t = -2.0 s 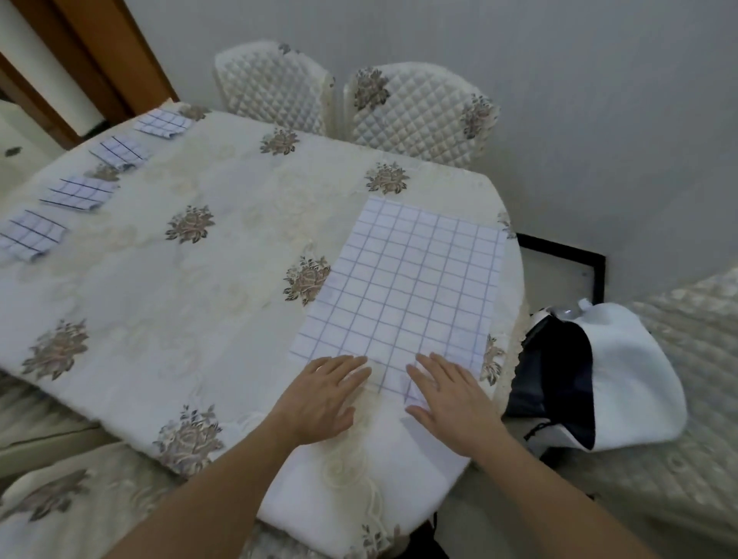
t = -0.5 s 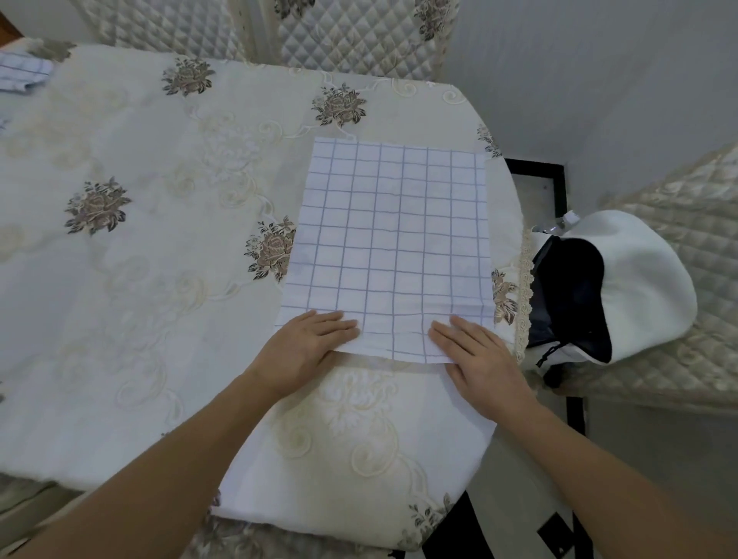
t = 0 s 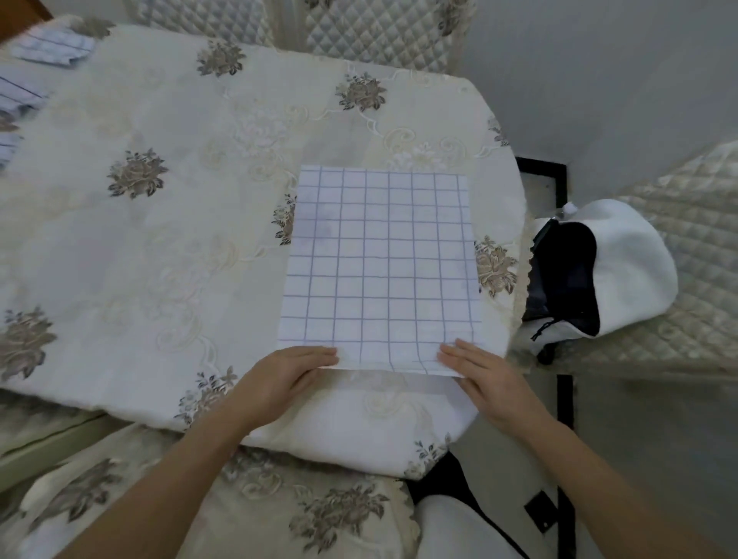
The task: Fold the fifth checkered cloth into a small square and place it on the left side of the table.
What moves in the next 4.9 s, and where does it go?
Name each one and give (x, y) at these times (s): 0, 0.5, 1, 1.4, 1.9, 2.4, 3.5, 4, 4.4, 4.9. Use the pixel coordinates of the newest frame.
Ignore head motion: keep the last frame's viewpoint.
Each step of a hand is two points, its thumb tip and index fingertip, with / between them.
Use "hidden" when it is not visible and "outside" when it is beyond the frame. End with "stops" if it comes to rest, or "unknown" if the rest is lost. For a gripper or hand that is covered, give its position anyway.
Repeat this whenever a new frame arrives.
white checkered cloth: (383, 265) (359, 344) (368, 313) (364, 294) stops
left hand: (322, 367)/(336, 361) (300, 437)/(313, 442) (292, 278)/(296, 274) (288, 260)/(287, 262) (287, 255)/(286, 254) (291, 249)/(284, 248) (309, 340)/(286, 309) (316, 335)/(294, 300) (346, 284)/(331, 253) (300, 281)/(274, 249)
right hand: (458, 375)/(440, 356) (464, 419)/(444, 403) (427, 272)/(416, 267) (416, 240)/(413, 241) (421, 240)/(417, 232) (428, 234)/(428, 233) (420, 316)/(437, 281) (405, 321)/(427, 284) (356, 283)/(373, 250) (418, 265)/(441, 233)

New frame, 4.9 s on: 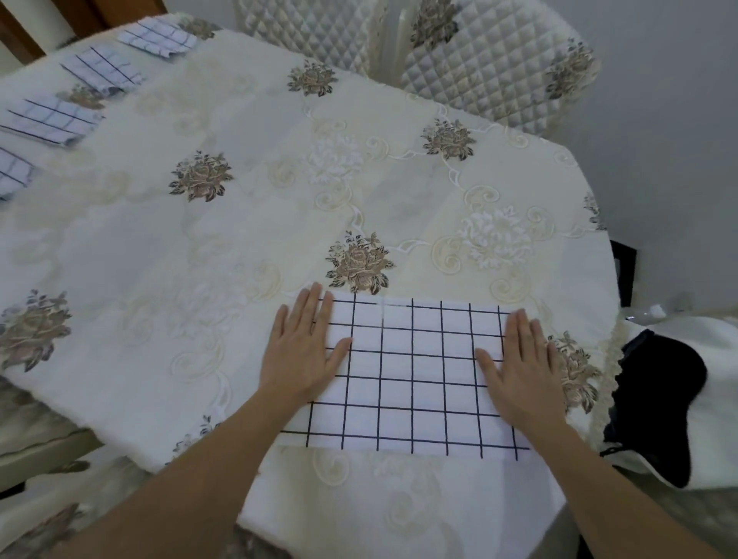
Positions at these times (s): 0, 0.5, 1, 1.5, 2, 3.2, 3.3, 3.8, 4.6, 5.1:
white checkered cloth: (409, 372) (409, 372) (416, 370) (406, 366) (396, 369) (382, 399) (385, 398) (386, 390) (381, 397) (381, 397)
left hand: (344, 337)/(323, 292) (310, 359)/(271, 341) (296, 388)/(262, 396) (298, 384)/(269, 392) (290, 382)/(268, 384) (396, 468)/(394, 429) (415, 461)/(400, 434) (443, 464)/(405, 439) (383, 399)/(326, 403) (385, 404)/(328, 398)
right hand: (484, 351)/(515, 317) (418, 306)/(404, 278) (311, 346)/(284, 338) (306, 360)/(280, 351) (295, 356)/(283, 350) (418, 360)/(397, 368) (427, 370)/(408, 375) (441, 388)/(416, 377) (364, 385)/(328, 354) (344, 398)/(310, 354)

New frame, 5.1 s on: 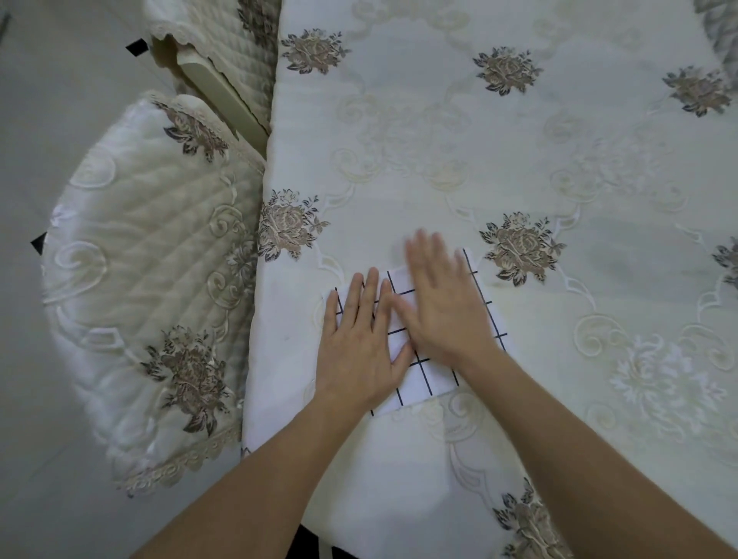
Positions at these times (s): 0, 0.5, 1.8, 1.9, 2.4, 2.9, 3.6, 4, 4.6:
white checkered cloth: (412, 332) (412, 332) (412, 332) (412, 332) (412, 332) (420, 331) (444, 323) (471, 312) (435, 310)
left hand: (406, 340)/(384, 283) (397, 339)/(368, 286) (365, 340)/(364, 279) (359, 329)/(367, 277) (434, 283)/(454, 267) (464, 296)/(496, 285) (485, 284)/(498, 277) (508, 265)/(509, 263) (461, 255)/(469, 261)
right hand: (393, 293)/(413, 245) (438, 294)/(463, 247) (454, 339)/(485, 290) (452, 336)/(484, 287) (507, 355)/(538, 345) (486, 327)/(516, 321) (503, 322)/(521, 324) (530, 313)/(533, 325) (503, 329)/(499, 323)

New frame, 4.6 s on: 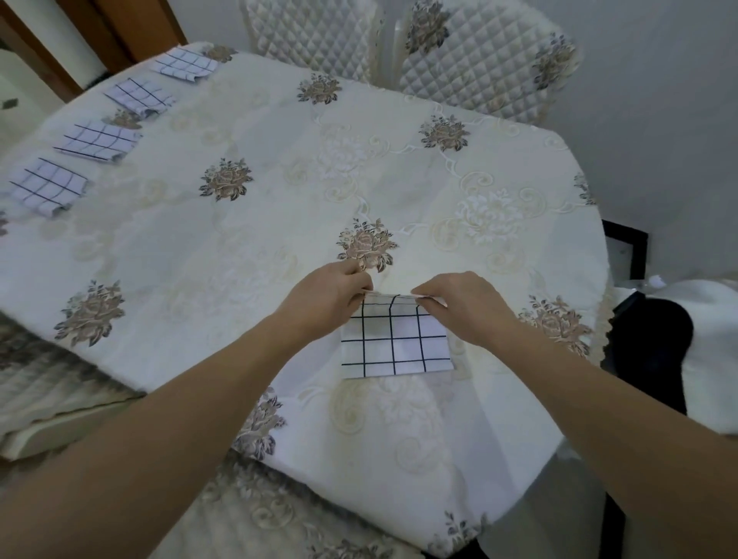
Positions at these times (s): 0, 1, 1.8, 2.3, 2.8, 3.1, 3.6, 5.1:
white checkered cloth: (395, 334) (391, 345) (395, 332) (395, 332) (395, 332) (395, 332) (395, 332) (416, 322)
left hand: (357, 294)/(364, 291) (373, 378)/(369, 339) (387, 357)/(383, 313) (382, 353)/(365, 308) (414, 342)/(402, 303) (380, 338)/(369, 302) (379, 345)/(369, 302) (370, 361)/(332, 335)
right hand: (420, 295)/(414, 294) (431, 369)/(428, 345) (370, 341)/(375, 311) (407, 340)/(429, 303) (413, 343)/(433, 304) (406, 341)/(431, 303) (353, 340)/(373, 299) (393, 324)/(398, 309)

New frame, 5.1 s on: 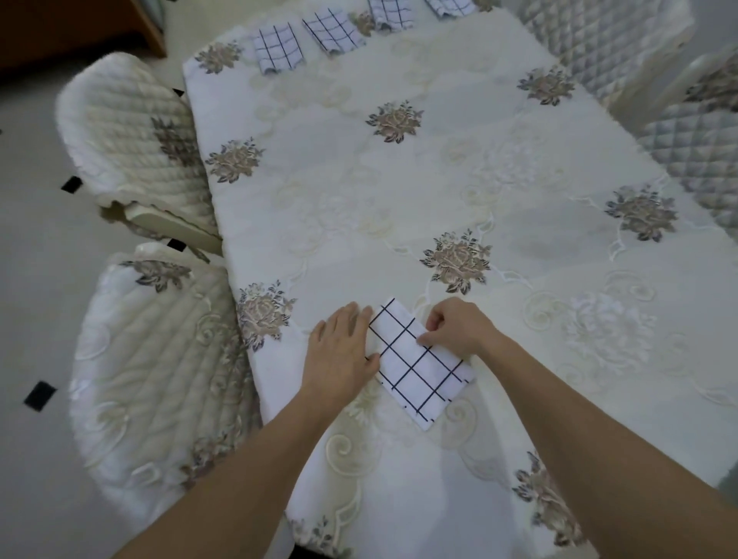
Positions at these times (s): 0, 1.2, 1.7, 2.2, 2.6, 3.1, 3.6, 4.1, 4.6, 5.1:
white checkered cloth: (415, 362) (245, 408) (138, 536) outside outside outside outside outside outside outside
left hand: (375, 355)/(365, 310) (268, 310)/(304, 324) (225, 359)/(249, 388) (71, 481)/(97, 517) outside outside outside outside outside outside
right hand: (419, 344)/(434, 337) (359, 325)/(345, 318) (324, 357)/(331, 384) (203, 419)/(223, 461) outside/(16, 540) outside outside outside outside outside

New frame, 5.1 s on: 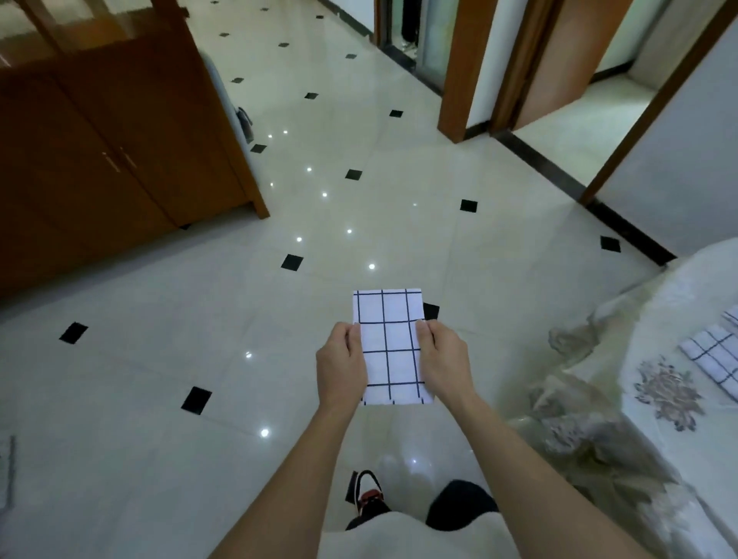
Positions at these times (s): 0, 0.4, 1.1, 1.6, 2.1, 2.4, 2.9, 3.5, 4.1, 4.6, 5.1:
white checkered cloth: (391, 346) (453, 272) (630, 197) outside (727, 389) (707, 411) (713, 420) (715, 423) (723, 424) stops
left hand: (351, 328)/(358, 345) (427, 246)/(428, 263) (620, 168)/(612, 181) outside outside outside/(734, 397) outside/(734, 400) outside (666, 374)/(706, 403) (670, 379)/(701, 406) (706, 351)/outside
right hand: (423, 323)/(426, 352) (486, 265)/(483, 285) (666, 203)/(651, 217) outside (721, 426)/(696, 400) (709, 446)/(685, 422) (724, 461)/(704, 451) (719, 456)/(711, 456) (668, 384)/(699, 423) (669, 396)/(686, 425) (690, 372)/(719, 397)

